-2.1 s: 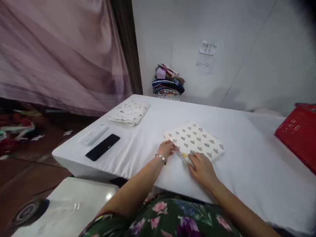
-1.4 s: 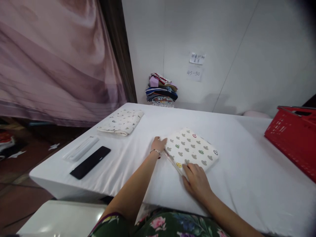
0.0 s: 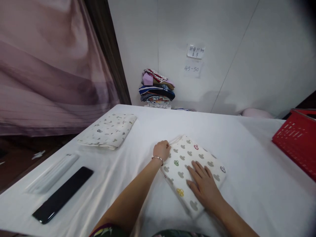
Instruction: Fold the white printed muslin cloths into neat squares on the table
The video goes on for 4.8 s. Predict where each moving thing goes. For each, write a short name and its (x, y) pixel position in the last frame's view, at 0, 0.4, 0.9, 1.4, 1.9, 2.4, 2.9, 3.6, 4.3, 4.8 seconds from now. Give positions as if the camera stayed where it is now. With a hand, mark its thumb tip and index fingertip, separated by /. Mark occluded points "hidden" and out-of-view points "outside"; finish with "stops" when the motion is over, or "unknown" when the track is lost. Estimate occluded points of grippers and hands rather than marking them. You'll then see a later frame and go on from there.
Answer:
left hand: (169, 147)/(169, 148) (172, 145)/(170, 147) (174, 145)/(170, 146) (172, 144)/(170, 146) (177, 143)/(175, 143) (176, 143)/(173, 142) (176, 144)/(175, 142) (176, 139)/(174, 141) (176, 143)/(172, 140) (172, 144)/(170, 143)
right hand: (190, 182)/(188, 168) (189, 168)/(188, 157) (188, 169)/(187, 159) (191, 168)/(188, 159) (194, 166)/(191, 159) (200, 162)/(198, 155) stops

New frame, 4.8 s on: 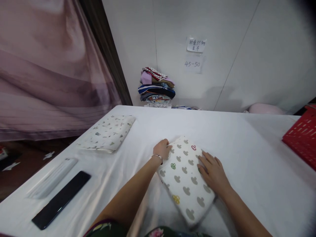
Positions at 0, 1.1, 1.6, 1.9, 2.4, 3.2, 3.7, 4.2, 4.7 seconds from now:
left hand: (171, 146)/(169, 146) (161, 155)/(158, 154) (161, 155)/(158, 155) (160, 155)/(156, 156) (158, 153)/(155, 157) (157, 152)/(155, 157) (157, 153)/(155, 158) (157, 153)/(157, 156) (158, 153)/(157, 155)
right hand: (200, 165)/(198, 158) (201, 166)/(199, 159) (201, 166)/(199, 159) (201, 166)/(199, 159) (200, 166)/(199, 159) (182, 135)/(184, 138) (181, 135)/(182, 138) (180, 136)/(181, 137) (173, 147)/(169, 146)

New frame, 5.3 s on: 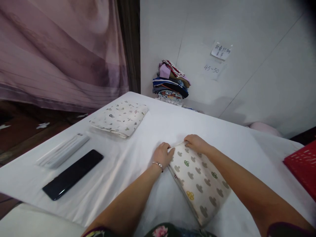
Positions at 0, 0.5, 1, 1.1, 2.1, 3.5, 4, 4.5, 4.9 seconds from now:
white muslin cloth with gray mushroom print: (199, 176) (199, 176) (199, 176) (199, 176) (199, 171) (211, 167) stops
left hand: (173, 149)/(171, 150) (175, 151)/(174, 149) (173, 150)/(171, 150) (173, 150)/(172, 150) (175, 147)/(171, 145) (186, 150)/(186, 153) (185, 150)/(188, 150) (186, 150)/(187, 149) (187, 150)/(184, 154)
right hand: (187, 145)/(184, 143) (187, 145)/(184, 144) (185, 143)/(181, 142) (185, 143)/(180, 141) (234, 178)/(236, 173) (193, 145)/(193, 149) (188, 147)/(192, 149) (190, 148)/(190, 147) (192, 157)/(194, 163)

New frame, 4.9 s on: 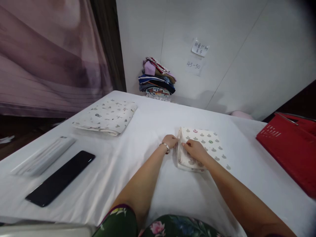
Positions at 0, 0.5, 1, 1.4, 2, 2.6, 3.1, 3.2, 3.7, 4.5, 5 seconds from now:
left hand: (179, 139)/(177, 143) (180, 143)/(178, 147) (180, 140)/(177, 146) (181, 141)/(178, 147) (180, 142)/(178, 147) (183, 141)/(178, 148) (183, 143)/(177, 145) stops
right hand: (183, 144)/(186, 149) (183, 145)/(184, 148) (179, 146)/(182, 147) (181, 152)/(180, 149) (182, 165)/(182, 160) (180, 166)/(176, 163) (204, 164)/(200, 154) (207, 168)/(208, 155) (209, 152)/(210, 145) (181, 130)/(181, 130) (179, 129)/(179, 123)

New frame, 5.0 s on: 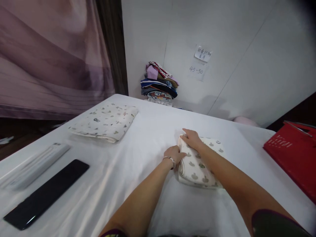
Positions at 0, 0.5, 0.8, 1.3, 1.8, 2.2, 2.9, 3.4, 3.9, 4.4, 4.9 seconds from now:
white muslin cloth with gray mushroom print: (202, 161) (203, 159) (201, 159) (204, 158) (210, 161) (211, 164) (211, 164) (213, 165) (211, 165) (210, 163) (210, 163)
left hand: (186, 154)/(180, 155) (185, 153)/(179, 154) (185, 153)/(179, 154) (186, 153)/(179, 154) (187, 150)/(180, 155) (182, 175)/(181, 173) (186, 178)/(182, 176) (185, 177)/(181, 180) stops
right hand: (182, 136)/(182, 130) (183, 142)/(183, 134) (194, 142)/(196, 136) (211, 162)/(208, 152) (204, 183)/(197, 171) (194, 181)/(189, 172) (192, 181)/(187, 173) (192, 181)/(188, 167) (192, 175)/(187, 163) (188, 164)/(184, 166) (186, 162)/(183, 165)

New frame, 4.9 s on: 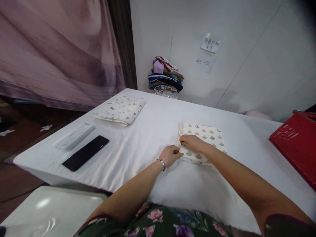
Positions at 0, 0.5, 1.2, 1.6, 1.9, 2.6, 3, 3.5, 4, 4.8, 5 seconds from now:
left hand: (183, 154)/(177, 156) (182, 154)/(177, 157) (183, 151)/(179, 157) (179, 149)/(178, 148) (180, 139)/(179, 139) (183, 138)/(180, 138) (180, 135)/(180, 137) (182, 126)/(183, 128) (180, 125)/(180, 127) (190, 131)/(188, 125) (190, 131)/(188, 124)
right hand: (183, 143)/(181, 145) (183, 143)/(180, 145) (184, 147)/(182, 145) (183, 152)/(180, 144) (183, 153)/(181, 144) (187, 130)/(188, 125) (185, 131)/(187, 126) (185, 130)/(187, 124) (184, 131)/(185, 125) (209, 139)/(211, 133) (216, 136)/(217, 133)

